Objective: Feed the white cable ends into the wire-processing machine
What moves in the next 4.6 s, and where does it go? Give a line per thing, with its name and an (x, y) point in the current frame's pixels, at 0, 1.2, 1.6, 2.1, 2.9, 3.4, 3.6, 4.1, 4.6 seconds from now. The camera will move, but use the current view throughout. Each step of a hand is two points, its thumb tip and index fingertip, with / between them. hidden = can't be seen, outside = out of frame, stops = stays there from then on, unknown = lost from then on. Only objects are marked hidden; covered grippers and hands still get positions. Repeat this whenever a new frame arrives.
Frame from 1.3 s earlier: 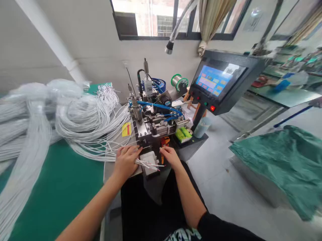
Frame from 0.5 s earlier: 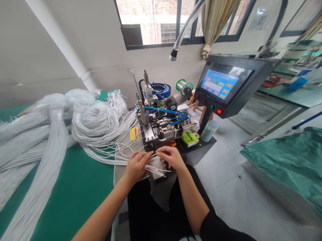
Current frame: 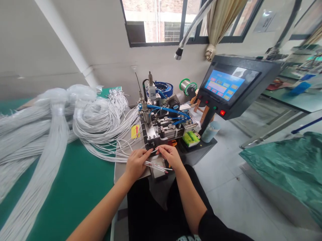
right hand: (159, 148)/(156, 150) (159, 149)/(162, 153) (165, 150)/(166, 155) (162, 172)/(163, 171) (161, 148)/(162, 151) (161, 148)/(160, 151) (161, 148)/(160, 151) (160, 148)/(162, 152) (164, 149)/(165, 153)

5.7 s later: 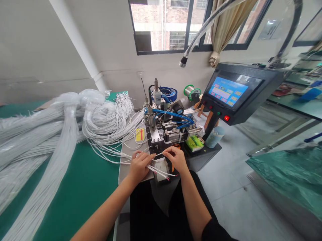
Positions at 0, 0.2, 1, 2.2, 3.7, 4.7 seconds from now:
right hand: (163, 153)/(164, 154) (161, 153)/(162, 155) (164, 152)/(163, 155) (159, 162)/(160, 160) (162, 153)/(160, 153) (163, 152)/(164, 155)

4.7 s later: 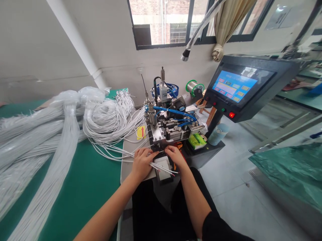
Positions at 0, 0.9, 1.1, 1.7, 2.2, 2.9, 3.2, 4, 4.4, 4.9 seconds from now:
right hand: (165, 150)/(166, 154) (170, 180)/(172, 178) (171, 180)/(173, 180) (169, 150)/(169, 154) (167, 150)/(163, 150) (166, 151)/(165, 151) (165, 150)/(166, 153) (165, 151)/(166, 154) (171, 149)/(172, 154) (168, 176)/(169, 176)

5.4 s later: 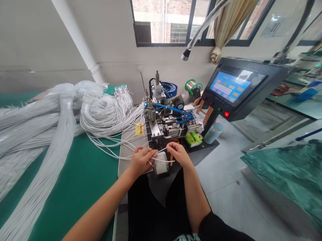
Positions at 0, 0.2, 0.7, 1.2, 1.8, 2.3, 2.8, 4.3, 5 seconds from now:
left hand: (155, 155)/(157, 151) (154, 154)/(156, 152) (152, 152)/(155, 150) (149, 152)/(156, 148) (149, 152)/(156, 149) (148, 152)/(153, 149) (150, 152)/(156, 149) (149, 156)/(158, 151) (148, 153)/(156, 148)
right hand: (167, 147)/(167, 150) (165, 145)/(165, 148) (164, 146)/(162, 147) (163, 146)/(163, 148) (162, 146)/(163, 150) (164, 146)/(166, 149) (168, 164)/(168, 165) (170, 148)/(168, 150) (164, 145)/(163, 148)

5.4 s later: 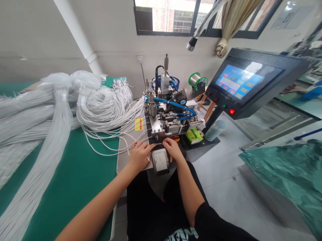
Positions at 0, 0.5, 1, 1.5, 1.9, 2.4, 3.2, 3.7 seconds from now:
right hand: (163, 143)/(164, 146) (165, 143)/(165, 147) (159, 154)/(161, 159) (157, 151)/(156, 152) (163, 143)/(162, 145) (160, 143)/(160, 147) (164, 142)/(164, 146) (164, 142)/(164, 145)

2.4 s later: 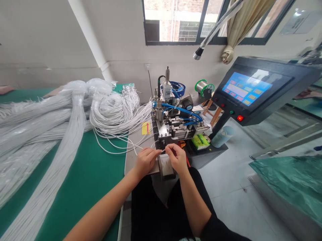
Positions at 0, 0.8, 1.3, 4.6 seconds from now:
bunch of white cables: (156, 151) (156, 149) (156, 148) (150, 129)
left hand: (158, 154)/(162, 152) (157, 151)/(162, 148) (157, 152)/(163, 149) (140, 129)/(138, 134)
right hand: (167, 148)/(166, 151) (170, 147)/(170, 151) (170, 147)/(170, 150) (173, 153)/(166, 149)

